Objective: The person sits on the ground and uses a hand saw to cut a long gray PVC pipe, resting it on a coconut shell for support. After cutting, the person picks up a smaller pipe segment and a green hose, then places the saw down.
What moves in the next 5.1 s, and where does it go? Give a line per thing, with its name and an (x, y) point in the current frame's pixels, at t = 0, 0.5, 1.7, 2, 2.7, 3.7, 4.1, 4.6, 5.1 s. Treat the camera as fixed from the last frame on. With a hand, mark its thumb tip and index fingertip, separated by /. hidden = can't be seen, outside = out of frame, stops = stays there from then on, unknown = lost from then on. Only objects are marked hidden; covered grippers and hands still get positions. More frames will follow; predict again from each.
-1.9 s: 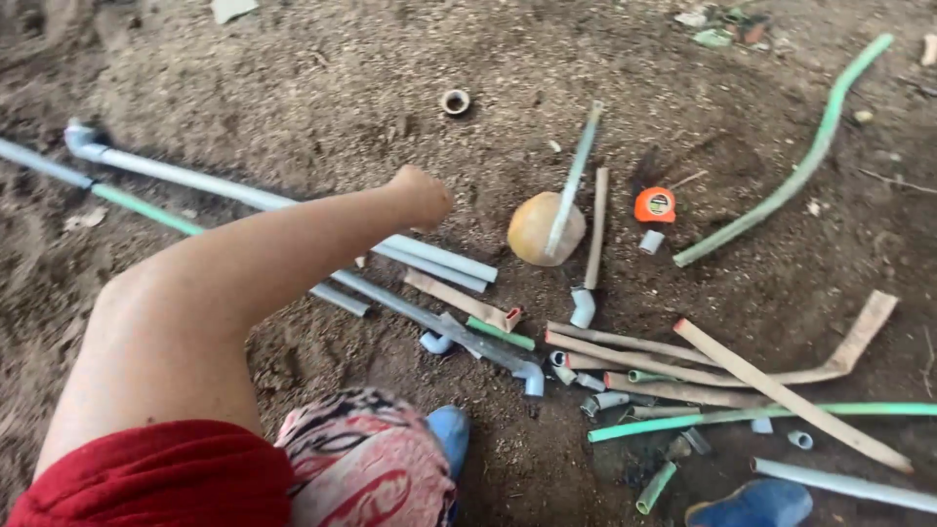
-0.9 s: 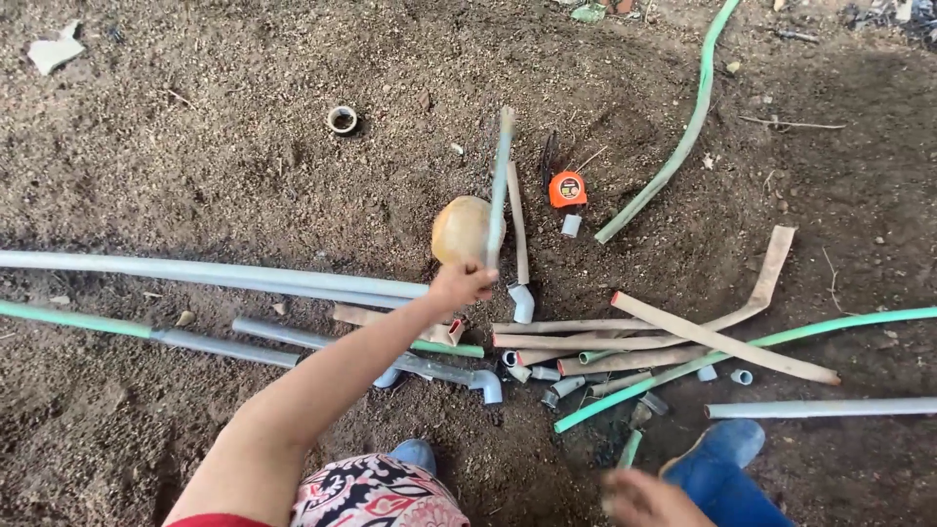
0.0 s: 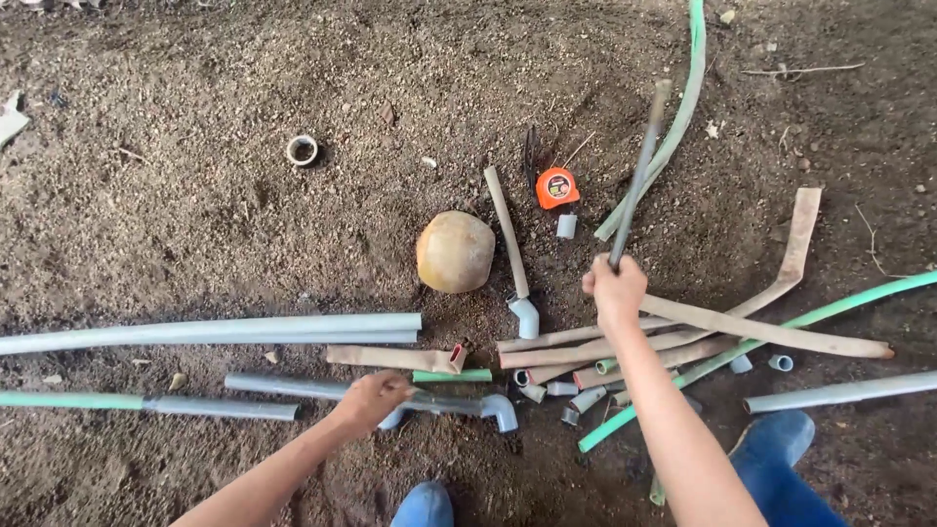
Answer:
hacksaw blade: (638, 176) (675, 201) (465, 187) (481, 189) (539, 345) (539, 363) (549, 340) (525, 290) (525, 289)
medium-length gray PVC pipe: (278, 338) (278, 338) (278, 338) (278, 338) (263, 351) (294, 320) (318, 254) (318, 274) (320, 252)
long pale blue PVC pipe: (183, 331) (183, 331) (183, 331) (183, 331) (169, 371) (183, 365) stops
left hand: (413, 391)/(409, 389) (335, 367)/(335, 361) (431, 278)/(413, 267) (441, 284)/(421, 267) (318, 367)/(306, 337) (376, 309)/(379, 291) (423, 253)/(442, 227) (446, 256)/(449, 238) (469, 249)/(465, 223)
right hand: (592, 260)/(591, 266) (620, 254)/(626, 251) (476, 266)/(486, 264) (483, 267)/(493, 266) (533, 419)/(532, 412) (552, 423)/(541, 428) (552, 419)/(551, 414) (532, 377)/(539, 356) (536, 380)/(546, 341)

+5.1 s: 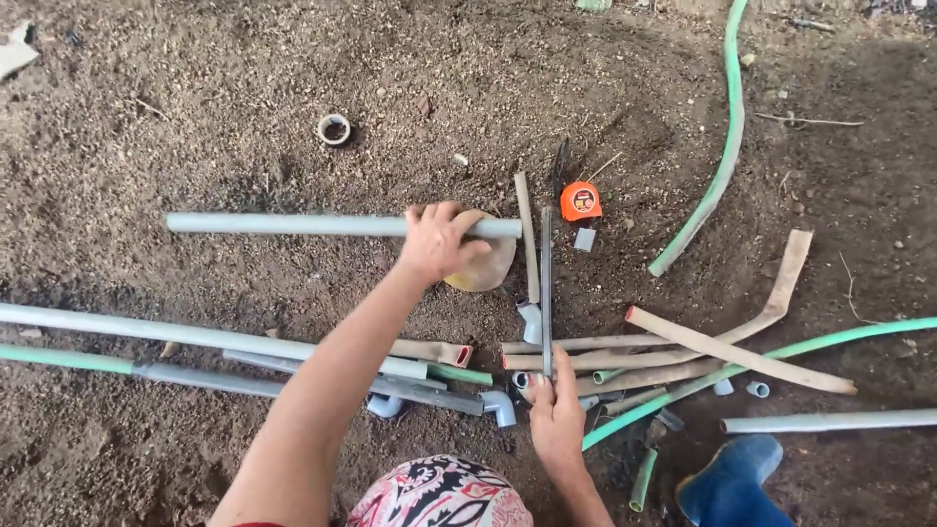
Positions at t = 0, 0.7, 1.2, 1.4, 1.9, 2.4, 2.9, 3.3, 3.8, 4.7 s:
hacksaw blade: (546, 293) (536, 306) (529, 292) (528, 287) (524, 263) (520, 263) (519, 258) (520, 249) (518, 255) (519, 257)
left hand: (488, 243)/(487, 216) (488, 232)/(494, 216) (508, 223)/(502, 211) stops
right hand: (543, 385)/(557, 348) (541, 388)/(550, 347) (534, 372)/(542, 332) (532, 371)/(541, 330) (530, 362)/(537, 322) (527, 366)/(534, 323) (525, 353)/(532, 314) (525, 347)/(532, 307) (525, 351)/(530, 311) (527, 360)/(534, 318)

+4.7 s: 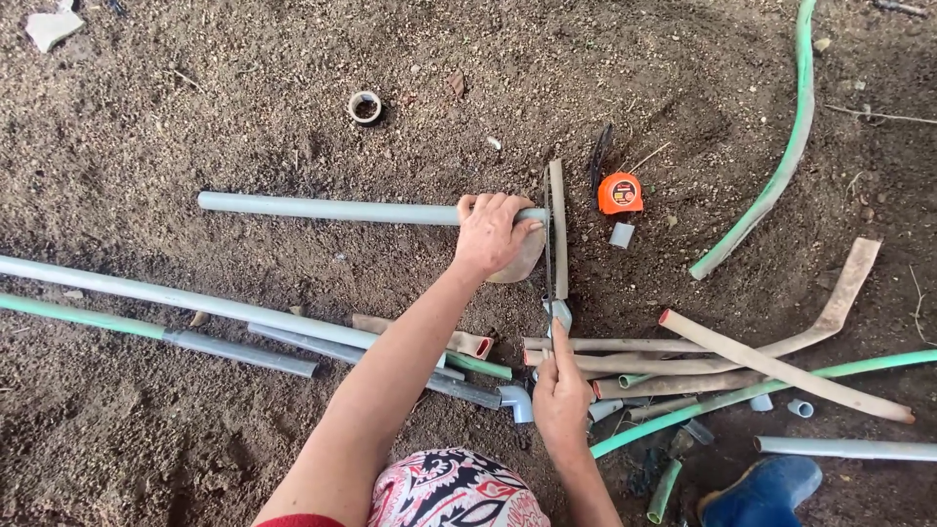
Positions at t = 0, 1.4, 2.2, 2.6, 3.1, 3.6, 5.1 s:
right hand: (551, 364)/(561, 322) (548, 352)/(560, 311) (545, 353)/(555, 311) (545, 353)/(553, 312) (547, 345)/(558, 302) (547, 357)/(558, 314) (543, 350)/(555, 308)

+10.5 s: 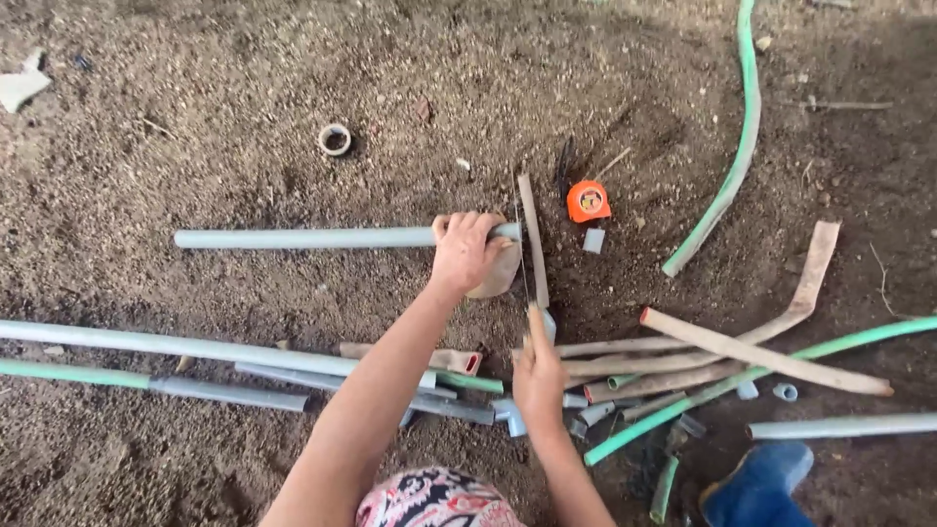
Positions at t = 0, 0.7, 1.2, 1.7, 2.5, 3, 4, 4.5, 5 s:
hacksaw blade: (523, 256) (523, 241) (521, 243) (550, 280) (521, 266) stops
medium-length gray PVC pipe: (347, 237) (348, 236) (345, 233) (339, 235) (342, 234) (344, 235) (340, 241) (350, 256) (345, 253)
right hand: (527, 340)/(535, 295) (527, 332)/(537, 287) (525, 344)/(533, 297) (542, 377)/(556, 337) (531, 373)/(538, 330) (525, 345)/(530, 306) (527, 358)/(534, 317) stops

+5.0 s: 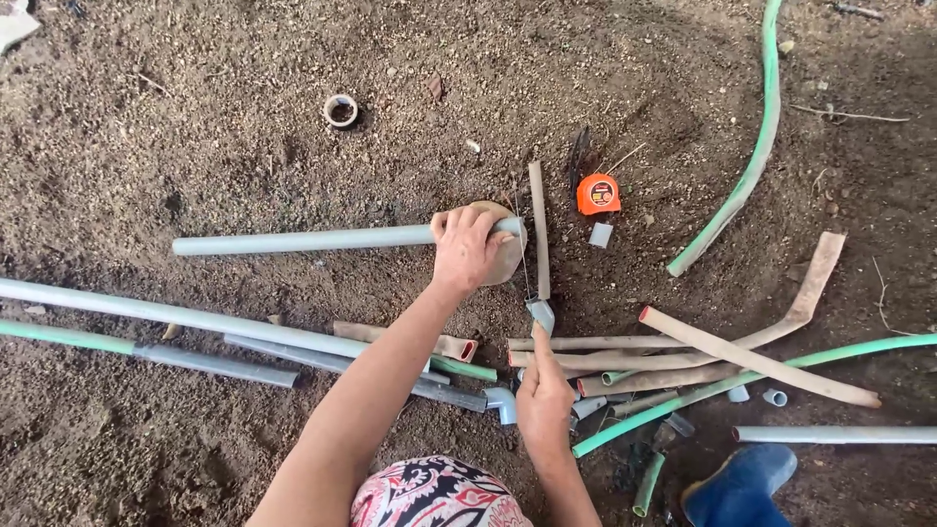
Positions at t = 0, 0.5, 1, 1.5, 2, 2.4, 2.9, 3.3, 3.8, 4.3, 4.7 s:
hacksaw blade: (524, 263) (522, 257) (522, 249) (523, 253) (524, 263) (526, 260) (523, 252) (525, 254) (520, 242) stops
right hand: (534, 364)/(542, 324) (531, 344)/(535, 305) (533, 334)/(536, 294) (534, 338)/(539, 296) (533, 339)/(537, 298) (537, 347)/(541, 308) (536, 340)/(539, 301) (535, 343)/(539, 302) (531, 326)/(536, 286) stops

